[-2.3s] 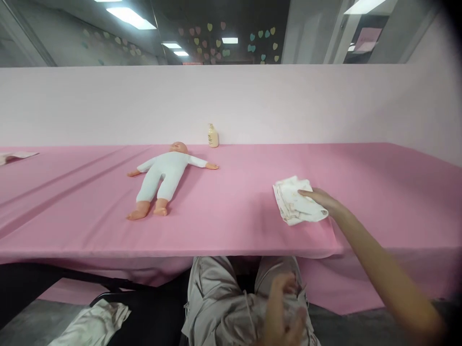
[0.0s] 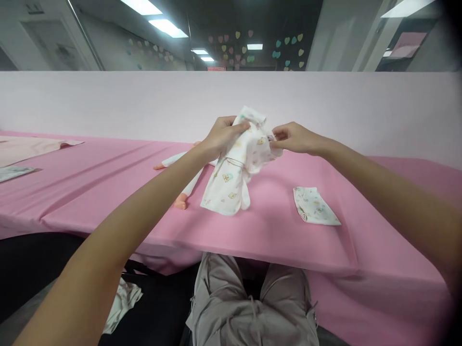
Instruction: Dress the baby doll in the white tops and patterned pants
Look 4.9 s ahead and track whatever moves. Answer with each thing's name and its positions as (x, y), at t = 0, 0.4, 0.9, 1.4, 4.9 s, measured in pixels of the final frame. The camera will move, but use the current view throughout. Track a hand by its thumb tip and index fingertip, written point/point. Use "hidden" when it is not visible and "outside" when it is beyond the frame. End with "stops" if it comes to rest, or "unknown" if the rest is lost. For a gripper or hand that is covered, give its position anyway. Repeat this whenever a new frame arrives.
white long-sleeved baby top: (237, 161) (253, 163) (245, 177) (239, 173) (250, 194)
left hand: (250, 126)/(248, 130) (237, 130)/(242, 130) (234, 143)/(240, 132) (226, 142)/(236, 133) unknown
right hand: (268, 147)/(271, 145) (257, 129)/(259, 134) (272, 154)/(274, 150) (277, 154)/(280, 146) (286, 165)/(294, 170)

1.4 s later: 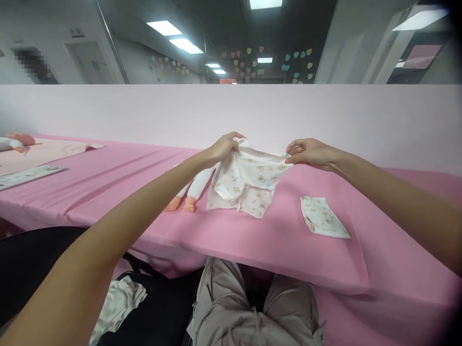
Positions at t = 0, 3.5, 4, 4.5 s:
white long-sleeved baby top: (247, 179) (256, 200) stops
right hand: (284, 162)/(288, 154) (294, 173)/(302, 178) (294, 179)/(301, 184) (308, 185)/(308, 186)

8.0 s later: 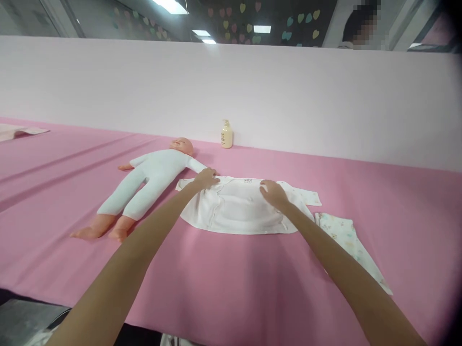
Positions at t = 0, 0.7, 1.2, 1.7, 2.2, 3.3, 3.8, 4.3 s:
baby doll with white cloth body: (160, 169) (160, 169) (156, 163) (152, 156) (248, 188) (255, 193) stops
white long-sleeved baby top: (247, 205) (250, 207) (249, 206) (249, 206) (249, 206) (249, 206) (220, 212) (213, 202)
left hand: (219, 180)/(219, 177) (173, 166)/(172, 164) unknown
right hand: (263, 188)/(260, 184) (282, 183)/(283, 187) (180, 172)/(181, 181) (151, 153)/(161, 153) (257, 199)/(260, 193) (220, 188)/(215, 183) (222, 170)/(221, 151) (222, 177)/(214, 165)

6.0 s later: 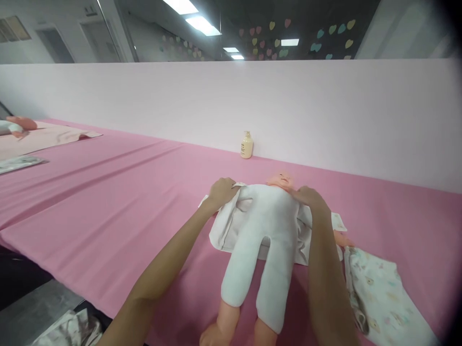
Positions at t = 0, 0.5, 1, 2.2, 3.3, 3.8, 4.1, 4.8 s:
baby doll with white cloth body: (271, 217) (264, 217) (256, 217) (251, 215) (254, 212) (261, 219) (261, 219) (249, 218)
white long-sleeved baby top: (231, 221) (231, 217) (227, 213) (292, 233) (292, 233) (292, 233) (284, 228) (294, 215)
left hand: (238, 187)/(232, 195) (243, 184)/(245, 192) (241, 184)/(241, 192) (290, 249)/(290, 248) (296, 229)/(305, 205) (308, 196)/(299, 171) (306, 194)/(297, 172) (284, 194)/(289, 188)

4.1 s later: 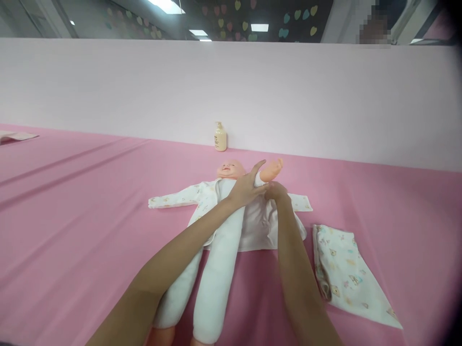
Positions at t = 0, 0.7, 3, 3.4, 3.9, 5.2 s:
baby doll with white cloth body: (225, 216) (218, 215) (217, 222) (217, 222) (217, 222) (234, 205)
white long-sleeved baby top: (256, 219) (257, 207) (221, 213) (224, 212) (230, 206) (235, 198)
left hand: (273, 183)/(265, 161) (255, 185)/(261, 178) (230, 181)/(230, 176) (219, 178)/(220, 166) (252, 226)/(254, 227) (228, 200)/(222, 184)
right hand: (263, 197)/(261, 191) (285, 171)/(283, 167) unknown

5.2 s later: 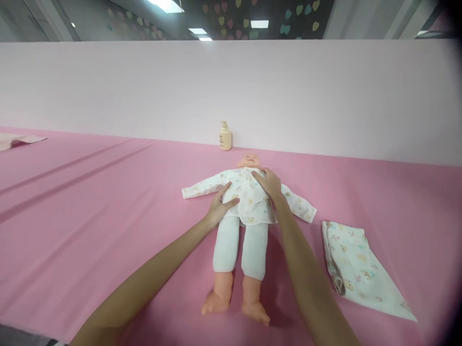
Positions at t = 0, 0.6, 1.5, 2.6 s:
baby doll with white cloth body: (247, 202) (228, 286) stops
white long-sleeved baby top: (248, 195) (246, 230) stops
patterned baby pants: (357, 267) (357, 267) (250, 285) (281, 217)
left hand: (239, 198)/(231, 182) (222, 217)/(223, 205) unknown
right hand: (253, 172)/(258, 171) (318, 230)/(313, 212) unknown

